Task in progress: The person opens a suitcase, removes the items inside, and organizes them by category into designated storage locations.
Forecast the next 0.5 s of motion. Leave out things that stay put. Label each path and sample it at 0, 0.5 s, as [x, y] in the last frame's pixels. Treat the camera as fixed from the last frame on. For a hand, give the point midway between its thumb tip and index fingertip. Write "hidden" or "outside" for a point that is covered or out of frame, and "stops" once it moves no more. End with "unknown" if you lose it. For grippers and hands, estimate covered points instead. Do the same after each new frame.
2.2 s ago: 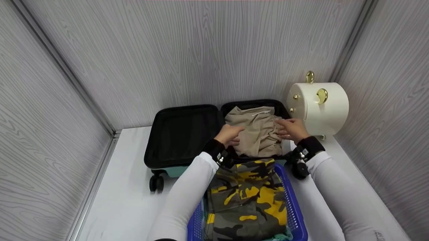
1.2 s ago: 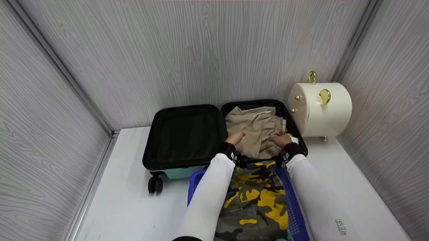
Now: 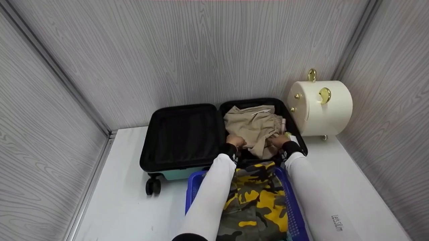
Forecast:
left hand: [239, 141] [247, 136]

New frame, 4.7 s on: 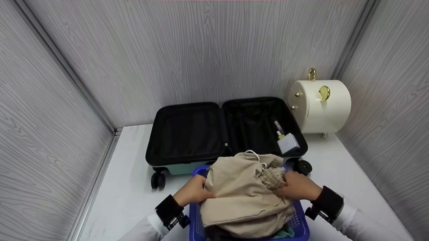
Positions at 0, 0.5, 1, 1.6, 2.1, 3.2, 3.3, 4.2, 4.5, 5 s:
blue plastic basket: [248, 208] [248, 208] [248, 208] [248, 208] [248, 208] [248, 204] [248, 203] [244, 205] [241, 204] [234, 186]
left hand: [210, 192] [226, 181] [227, 197] [226, 198] [193, 185] [199, 199] [199, 198] [194, 203] [188, 200] [178, 184]
right hand: [274, 188] [263, 168] [255, 192] [255, 191] [283, 172] [280, 185] [281, 185] [275, 190] [273, 188] [273, 164]

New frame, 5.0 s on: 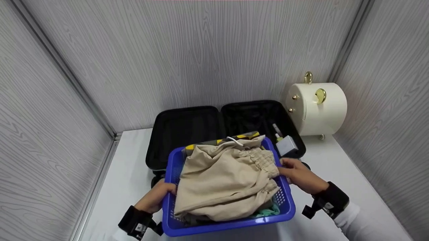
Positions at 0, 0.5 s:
blue plastic basket: [227, 186] [204, 165]
left hand: [176, 187] [156, 172]

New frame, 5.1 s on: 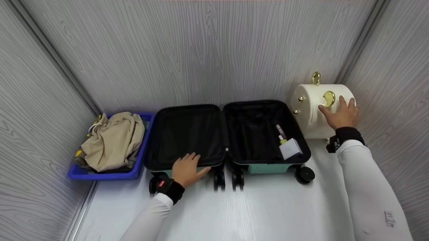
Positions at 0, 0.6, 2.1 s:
cream cosmetic organizer with gold ears and drawers: [323, 110] hidden [337, 127]

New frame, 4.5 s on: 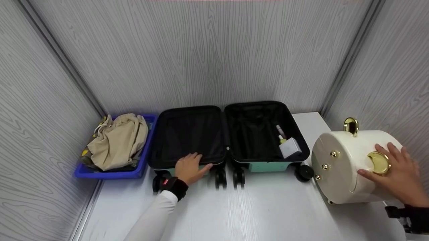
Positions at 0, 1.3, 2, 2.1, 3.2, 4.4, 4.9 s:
cream cosmetic organizer with gold ears and drawers: [359, 166] [365, 173] [356, 196] [348, 197] [301, 193] stops
left hand: [204, 157] [203, 157] [204, 157] [203, 157] [245, 178] [267, 182] [268, 182]
right hand: [367, 152] [384, 141] [375, 161] [366, 164] [313, 161] [292, 167] [294, 168]

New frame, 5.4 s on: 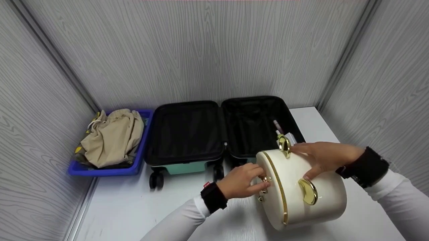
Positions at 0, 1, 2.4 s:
cream cosmetic organizer with gold ears and drawers: [302, 187] [293, 190] [285, 188]
left hand: [263, 178] [239, 182] [229, 182]
right hand: [292, 163] [284, 164] [293, 114]

